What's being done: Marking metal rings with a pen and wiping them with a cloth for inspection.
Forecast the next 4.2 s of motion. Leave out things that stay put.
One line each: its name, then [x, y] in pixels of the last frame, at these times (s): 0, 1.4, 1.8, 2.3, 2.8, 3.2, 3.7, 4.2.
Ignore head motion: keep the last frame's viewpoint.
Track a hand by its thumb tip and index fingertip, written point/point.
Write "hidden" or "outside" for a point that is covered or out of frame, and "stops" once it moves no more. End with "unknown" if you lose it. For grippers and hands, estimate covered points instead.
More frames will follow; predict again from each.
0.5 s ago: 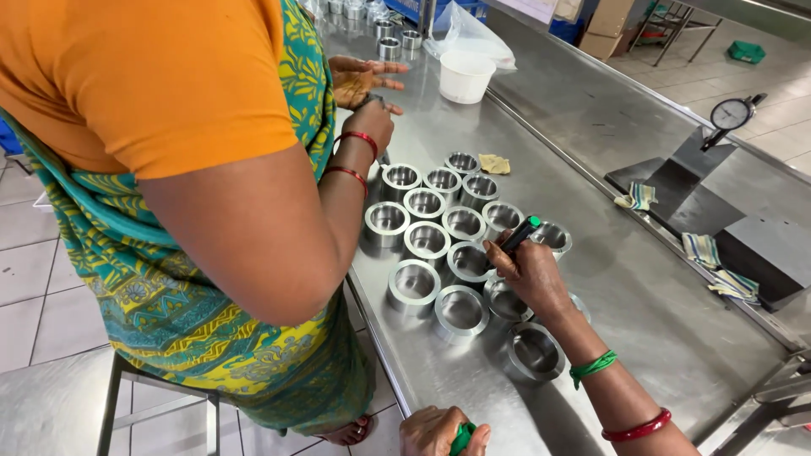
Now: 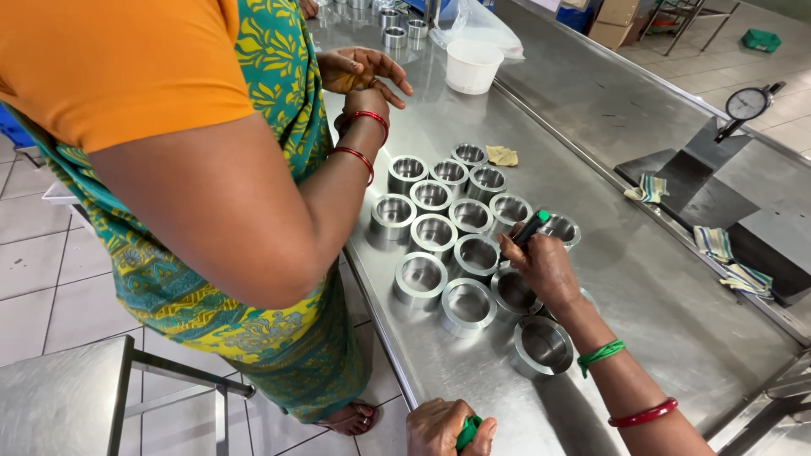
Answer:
black marker pen with green end: [523, 236] [464, 255] [542, 241] [477, 215] [467, 220] [488, 215] [543, 337] [552, 304]
green marker cap: [466, 433] [467, 428] [453, 412] [464, 411] [473, 407] [468, 414] [500, 400] [543, 426]
left hand: [492, 417]/[465, 436] [494, 415]/[466, 429] [479, 398]/[451, 412] [435, 203]/[431, 209] [437, 230]/[432, 229] [431, 230]/[427, 233] [496, 285]/[491, 276] [579, 385]/[570, 377]
right hand: [499, 239]/[518, 251] [436, 265]/[456, 270] [518, 228]/[504, 252] [459, 222]/[470, 226] [454, 220]/[470, 234] [469, 216]/[479, 239] [521, 333]/[512, 362] [521, 348]/[525, 340]

